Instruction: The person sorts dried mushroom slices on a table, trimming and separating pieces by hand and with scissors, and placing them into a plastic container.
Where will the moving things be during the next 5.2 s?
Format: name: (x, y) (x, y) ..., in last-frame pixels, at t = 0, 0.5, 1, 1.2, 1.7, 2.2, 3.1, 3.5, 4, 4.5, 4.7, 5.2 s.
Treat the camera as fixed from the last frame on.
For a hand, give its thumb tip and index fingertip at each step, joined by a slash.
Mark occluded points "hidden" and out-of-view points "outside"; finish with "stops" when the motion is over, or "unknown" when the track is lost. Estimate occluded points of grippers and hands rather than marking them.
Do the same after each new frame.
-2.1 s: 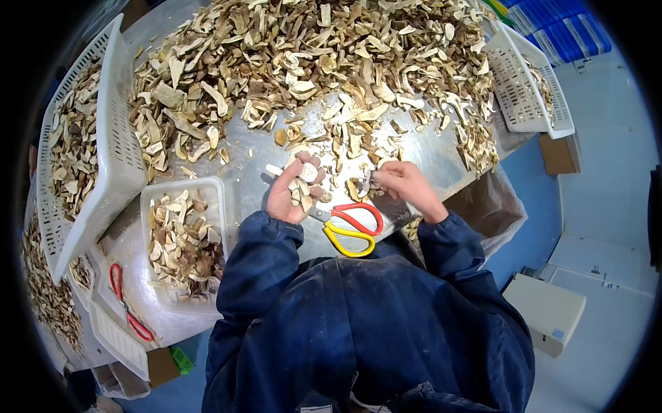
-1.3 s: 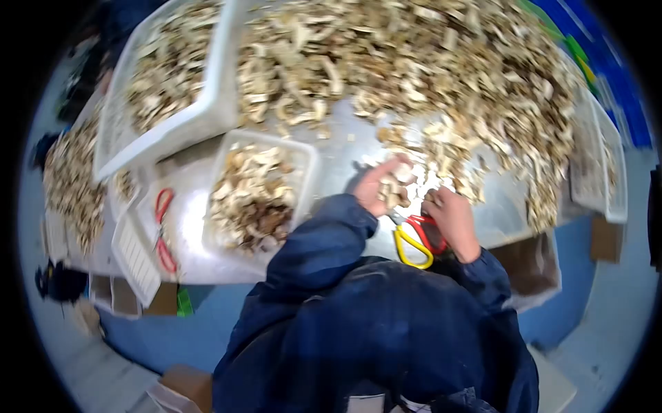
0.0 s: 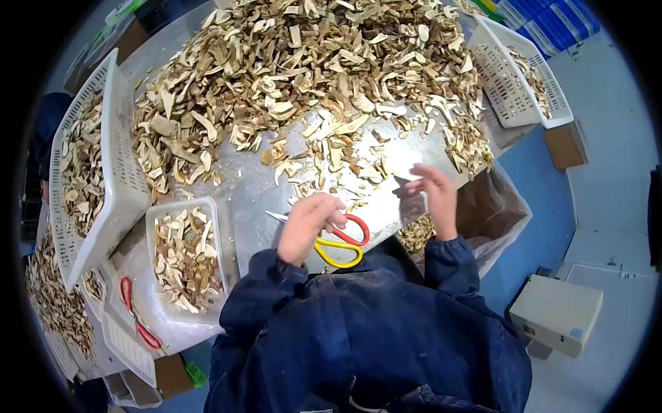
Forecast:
handful of small dried mushroom pieces: hidden hidden (341, 200) (340, 204) (340, 204) (317, 206) (312, 207) (315, 209) (322, 209) (315, 203) (312, 202) (319, 209)
left hand: (330, 203)/(338, 207) (343, 195)/(349, 176) (335, 190)/(344, 175) (337, 193)/(344, 173) (348, 207)/(349, 208) (322, 187)/(324, 187) (312, 182)/(319, 179) (319, 186)/(327, 181) (325, 189)/(331, 188) (310, 183)/(317, 181) (307, 179)/(316, 175) (304, 177)/(329, 176)
right hand: (425, 179)/(415, 166) (375, 177)/(378, 176) (367, 193)/(365, 188) (354, 197)/(353, 191) (354, 201)/(358, 211) (412, 154)/(416, 149) (383, 166)/(388, 162) (371, 165)/(375, 166) (342, 199)/(345, 203) (359, 184)/(355, 192) (386, 168)/(390, 163) (357, 184)/(358, 183)

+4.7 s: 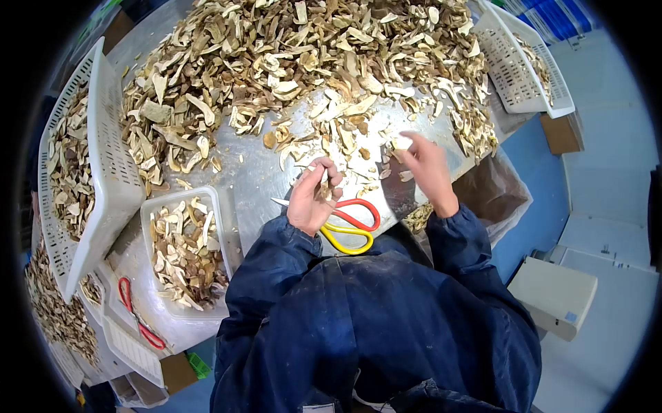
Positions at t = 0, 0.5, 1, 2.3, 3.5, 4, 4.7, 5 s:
handful of small dried mushroom pieces: (324, 188) (330, 195) (331, 200) (329, 192) (331, 199) (332, 199) (336, 191) (337, 196)
left hand: (318, 164)/(328, 160) (313, 162)/(340, 160) (336, 175)/(341, 173) (328, 167)/(338, 151) (337, 175)/(351, 172) (334, 173)/(351, 169) (327, 164)/(350, 162) (331, 172)/(350, 166)
right hand: (400, 152)/(403, 146) (371, 168)/(371, 167) (413, 176)/(415, 166) (359, 157)/(359, 163) (365, 122)/(361, 116) (351, 136)/(352, 128) (344, 145)/(346, 142) (318, 125)/(334, 122)

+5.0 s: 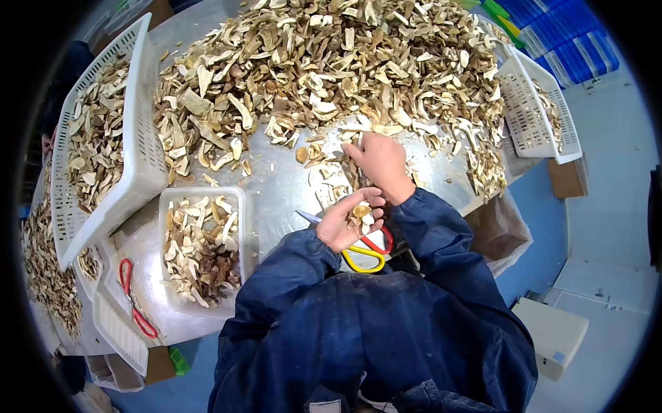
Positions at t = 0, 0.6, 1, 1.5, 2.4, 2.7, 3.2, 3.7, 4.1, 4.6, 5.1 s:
handful of small dried mushroom pieces: (361, 217) (359, 206) (361, 206) (358, 213) (350, 204) (366, 219) (281, 233) hidden hidden hidden hidden
handful of pale dried mushroom slices: hidden hidden hidden hidden hidden hidden hidden (393, 143) (384, 202) (375, 196) (339, 196)
left hand: (359, 194)/(377, 191) (348, 186)/(362, 179) (351, 185)/(367, 174) (355, 191)/(371, 183) (346, 186)/(354, 175) (368, 198)/(370, 196) (274, 216)/(281, 214) (258, 235)/(242, 199) (380, 205)/(379, 203) (375, 192)/(382, 194) (341, 182)/(353, 187)
right hand: (351, 149)/(365, 148) (374, 166)/(382, 163) (376, 177)/(377, 185) (346, 148)/(358, 144) (368, 160)/(368, 157) (378, 202)/(378, 202) (395, 170)/(391, 160) (396, 154)/(395, 150) (399, 202)/(396, 211) (407, 198)/(406, 207) (372, 140)/(381, 140)

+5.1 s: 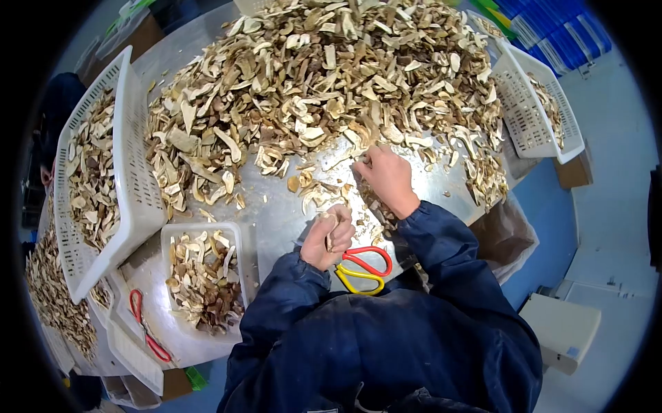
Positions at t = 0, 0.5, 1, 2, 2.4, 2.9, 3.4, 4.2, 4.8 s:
handful of pale dried mushroom slices: (330, 229) (329, 233) (330, 223) (344, 244) (354, 278) (359, 276) (336, 238) (330, 233) (320, 231)
scattered dried mushroom scraps: (333, 192) (333, 192) (333, 192) (333, 192) (333, 200) (406, 202) hidden hidden hidden
clump of dried mushroom slices: hidden hidden hidden hidden hidden hidden (400, 115) (389, 114) (355, 174)
left hand: (330, 215)/(344, 217) (330, 212)/(343, 214) (339, 209)/(344, 189) (356, 232)/(368, 244) (360, 292)/(365, 298) (364, 290)/(369, 295) (330, 208)/(343, 222) (317, 204)/(335, 207) (311, 203)/(320, 197)
right hand: (362, 163)/(372, 162) (362, 165)/(371, 162) (372, 193)/(374, 193) (369, 183)/(369, 173) (307, 187)/(305, 174) (352, 215)/(354, 206) (478, 215)/(480, 216) (391, 117)/(385, 90) (361, 196)/(355, 177)

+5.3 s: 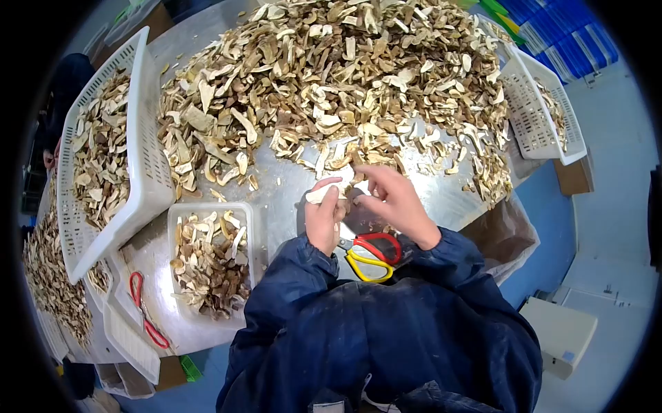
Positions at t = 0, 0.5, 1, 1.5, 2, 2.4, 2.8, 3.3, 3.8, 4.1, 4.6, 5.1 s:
handful of pale dried mushroom slices: (339, 212) (349, 225) (340, 222) (352, 226) (351, 229) (352, 226) (350, 222) (351, 220) (351, 226) (349, 218) stops
white dried mushroom slice: (326, 193) (359, 200) (374, 202) (371, 205) (367, 202) (368, 215) hidden hidden hidden hidden hidden hidden
broad pale mushroom slice: hidden hidden hidden hidden hidden hidden hidden hidden (406, 157) (409, 158) (359, 200) (354, 207)
brown dried mushroom slice: hidden hidden hidden hidden hidden hidden hidden hidden hidden hidden (375, 161) (367, 194)
left hand: (335, 187)/(339, 179) (354, 199)/(359, 191) (336, 190)/(349, 189) (369, 207)/(367, 202) (362, 201)/(367, 197) (366, 208)/(371, 206) (358, 200)/(364, 194) (353, 191)/(369, 194) (361, 203)/(363, 202) (350, 192)/(360, 185) (342, 190)/(353, 185) (343, 191)/(356, 180)
right hand: (364, 198)/(361, 171) (372, 200)/(370, 200) (378, 201)/(376, 202) (375, 209)/(373, 213) (378, 213)/(380, 213) (375, 218)/(375, 221) (403, 178)/(407, 172) (405, 179)/(395, 186) (409, 163)/(413, 162) (418, 163)/(416, 161) (385, 175)/(384, 165) (383, 189)/(381, 197)

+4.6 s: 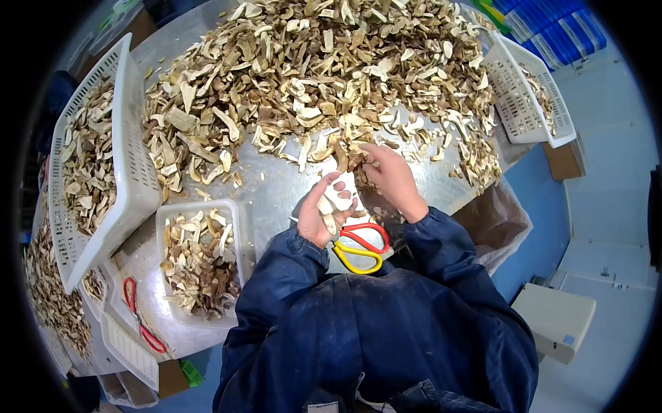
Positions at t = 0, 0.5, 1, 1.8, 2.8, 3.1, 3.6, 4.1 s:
handful of pale dried mushroom slices: (335, 202) (334, 206) (335, 206) (335, 207) (330, 204) (333, 205) (334, 213) (338, 220)
brown dried mushroom slice: (357, 151) (350, 183) (337, 195) hidden hidden hidden hidden hidden
curved white mushroom slice: hidden hidden hidden hidden (345, 147) (347, 164) (343, 191) (346, 202)
left hand: (325, 181)/(335, 176) (326, 181)/(338, 170) (321, 180)/(332, 171) (324, 183)/(333, 174) (317, 182)/(322, 174) (322, 180)/(330, 169) (333, 187)/(338, 181) (342, 190)/(346, 187)
right hand: (368, 163)/(367, 154) (366, 177)/(364, 186) (372, 163)/(375, 167) (360, 155)/(360, 150) (345, 142)/(351, 146) (348, 159)/(352, 171) (358, 190)/(361, 191) (357, 197)/(362, 205)

